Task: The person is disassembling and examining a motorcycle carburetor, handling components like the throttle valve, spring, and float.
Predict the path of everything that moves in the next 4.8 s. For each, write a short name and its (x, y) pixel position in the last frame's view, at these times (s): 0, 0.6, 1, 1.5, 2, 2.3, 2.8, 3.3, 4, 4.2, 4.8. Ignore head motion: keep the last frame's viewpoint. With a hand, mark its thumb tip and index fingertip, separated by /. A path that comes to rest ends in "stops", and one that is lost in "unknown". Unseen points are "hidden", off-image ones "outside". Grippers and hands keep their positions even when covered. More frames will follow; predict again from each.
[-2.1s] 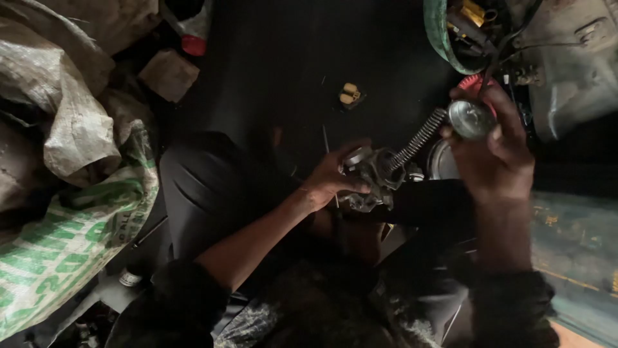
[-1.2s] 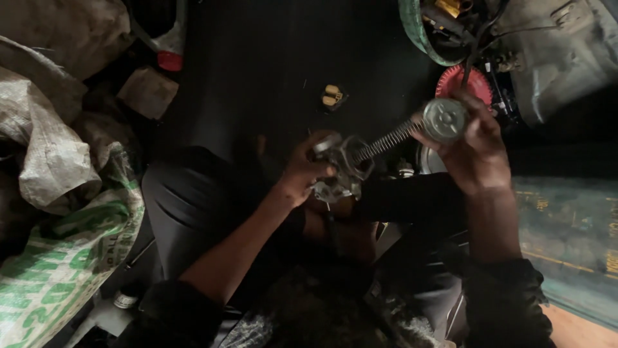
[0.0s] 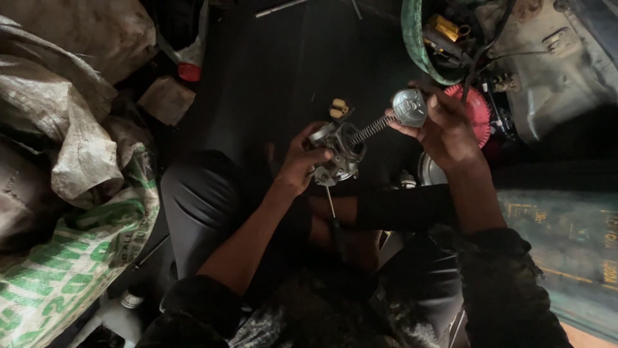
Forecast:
round metal carburetor cap: (409, 108) (405, 113) (397, 119) (393, 125) (378, 132) (378, 130) (394, 121) (386, 125) (383, 121) (391, 115) (380, 125)
long coil spring: (372, 130) (371, 132) (368, 136) (368, 135) (359, 142) (362, 145) (369, 137) (364, 136) (364, 144) (365, 141) (359, 136)
right hand: (433, 99)/(416, 95) (425, 104)/(406, 91) (412, 117)/(399, 98) (383, 145)/(392, 112) (370, 149)/(374, 118) (370, 148)/(374, 117) (388, 139)/(393, 109) (378, 142)/(383, 113) (375, 136)/(383, 108) (380, 130)/(392, 107) (372, 144)/(379, 111)

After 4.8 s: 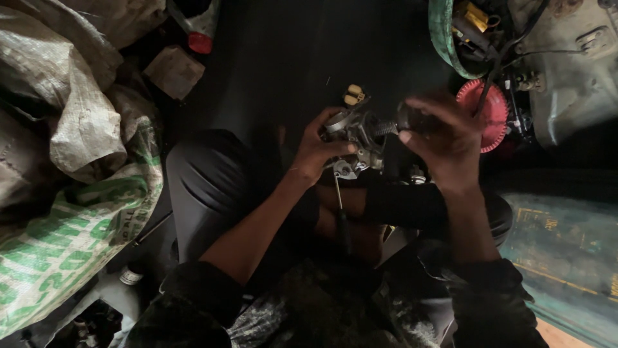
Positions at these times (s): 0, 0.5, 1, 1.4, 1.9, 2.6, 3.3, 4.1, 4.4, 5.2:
round metal carburetor cap: (409, 119) (400, 122) (394, 123) (413, 111) (414, 109) (416, 123) (443, 115) (445, 111) (447, 109) (437, 105)
long coil spring: (385, 128) (380, 131) (379, 132) (386, 135) (388, 113) (391, 140) (399, 124) stops
right hand: (398, 138)/(411, 103) (392, 142)/(403, 108) (387, 139)/(399, 108) (408, 122)/(421, 100) (406, 122)/(422, 99) (428, 119)/(417, 97) (462, 110)/(447, 85) (463, 100)/(449, 80) (465, 99)/(450, 81) (455, 91)/(439, 79)

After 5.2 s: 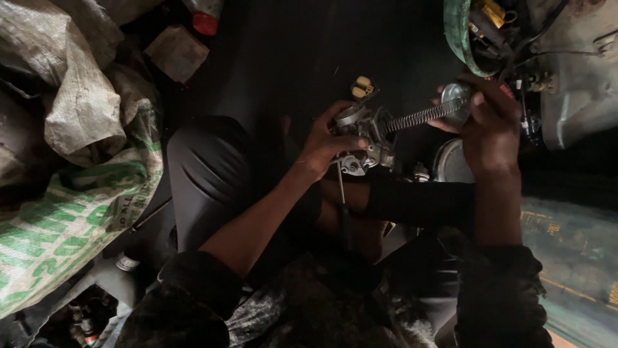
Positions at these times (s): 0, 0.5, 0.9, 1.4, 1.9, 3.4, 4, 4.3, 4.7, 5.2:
metal carburetor body: (365, 136) (364, 136) (363, 137) (360, 138) (360, 137) (358, 155) (357, 216) (368, 226) (373, 229) (381, 234)
round metal carburetor cap: (457, 103) (450, 107) (445, 110) (414, 123) (430, 113) (435, 136) (425, 223) (426, 232) (428, 229) (422, 227)
long coil spring: (416, 119) (412, 119) (411, 120) (391, 129) (397, 134) (400, 144) (404, 228) stops
left hand: (367, 145)/(360, 108) (366, 144)/(358, 109) (365, 144)/(357, 108) (364, 144)/(355, 107) (362, 144)/(355, 107) (365, 170)/(360, 126) (361, 234)/(357, 191) (380, 231)/(370, 198) (413, 210)/(376, 217) (407, 231)/(400, 205)
right hand: (478, 90)/(460, 76) (472, 92)/(453, 80) (458, 103)/(450, 81) (408, 139)/(416, 105) (419, 123)/(437, 96) (459, 136)/(447, 109) (437, 221)/(428, 203) (433, 229)/(426, 212) (441, 227)/(430, 212) (436, 229)/(425, 210)

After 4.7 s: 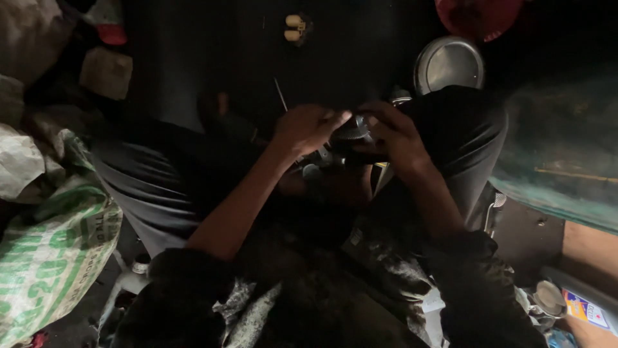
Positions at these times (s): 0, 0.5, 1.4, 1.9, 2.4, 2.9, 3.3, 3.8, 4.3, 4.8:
metal carburetor body: (323, 153) (310, 154) (303, 154) stops
round metal carburetor cap: (362, 127) (344, 128) (342, 125) (326, 128) (313, 129) (315, 129) (315, 122) (313, 126) (307, 129) (305, 134)
long coil spring: (348, 133) (329, 135) (324, 136) (310, 136) (309, 137) (310, 141) (313, 142) (307, 136) hidden hidden
left hand: (349, 115)/(325, 140) (323, 139)/(326, 117) (325, 149)/(314, 142) (323, 144)/(313, 135) (321, 146)/(311, 130) (308, 139)/(303, 133) (314, 143)/(312, 137) (311, 141)/(307, 132) (308, 140)/(302, 140) (310, 139)/(297, 124)
right hand: (371, 118)/(360, 109) (355, 123)/(343, 109) (349, 116)/(340, 105) (330, 119)/(326, 108) (311, 138)/(311, 118) (311, 135)/(313, 118) (311, 126)/(314, 110) (317, 120)/(312, 107) (306, 134)/(306, 116) (305, 144)/(303, 125)

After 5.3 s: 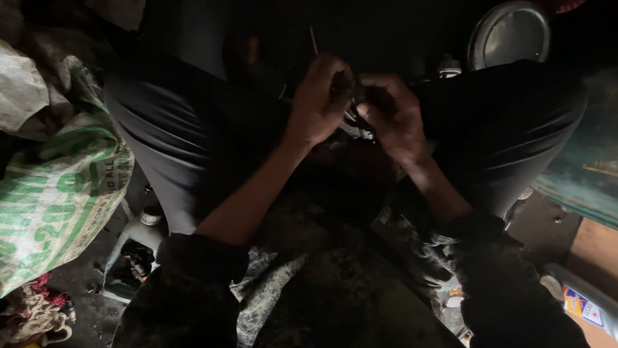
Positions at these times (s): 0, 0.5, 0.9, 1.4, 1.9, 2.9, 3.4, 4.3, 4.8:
metal carburetor body: (353, 120) (350, 121) (350, 122) (346, 124) (339, 129) (388, 127) (384, 123) (403, 112) (410, 117)
round metal carburetor cap: (362, 98) (357, 100) (358, 99) (364, 101) (351, 101) (396, 88) (396, 82) (410, 85) (421, 89)
left hand: (346, 93)/(344, 78) (337, 87)/(342, 81) (336, 83)/(350, 84) (367, 105)/(341, 105) (354, 95)/(346, 89) (407, 93)/(405, 70) (392, 53)/(376, 53) (427, 128)/(417, 47) (432, 135)/(438, 64)
right hand: (357, 105)/(359, 81) (351, 111)/(352, 87) (350, 117)/(354, 87) (357, 123)/(359, 94) (364, 109)/(362, 88) (425, 89)/(397, 64) (435, 77)/(403, 53) (443, 80)/(413, 59) (451, 83)/(424, 57)

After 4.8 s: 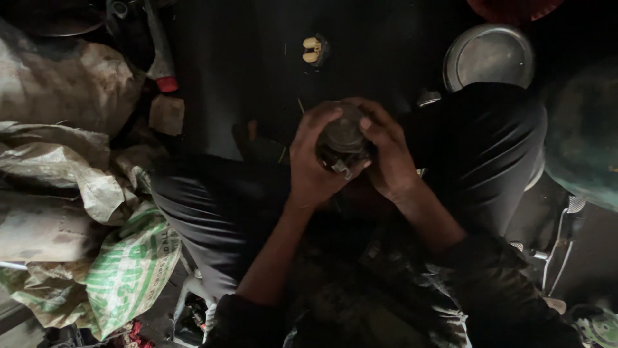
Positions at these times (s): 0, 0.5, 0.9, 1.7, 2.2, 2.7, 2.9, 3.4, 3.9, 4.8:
metal carburetor body: (343, 152) (338, 149) (332, 155) (335, 151) (332, 146) (324, 147) (318, 141) (319, 126) (319, 129) (294, 168)
round metal carburetor cap: (344, 129) (343, 130) (330, 141) (336, 138) (336, 132) (334, 138) (329, 134) (324, 117) (321, 118) (293, 148)
left hand: (372, 160)/(341, 110) (362, 158)/(336, 116) (355, 167)/(326, 132) (362, 166)/(334, 128) (354, 164)/(288, 114) (347, 160)/(287, 117) (342, 162)/(284, 117) (340, 154)/(307, 106) (339, 145)/(325, 118) (319, 174)/(287, 143)
right hand: (363, 119)/(346, 103) (388, 114)/(349, 98) (374, 147)/(349, 105) (340, 177)/(346, 109) (338, 170)/(348, 105) (332, 169)/(348, 111) (328, 167)/(341, 106) (325, 151)/(336, 91) (322, 148)/(333, 94) (304, 160)/(279, 136)

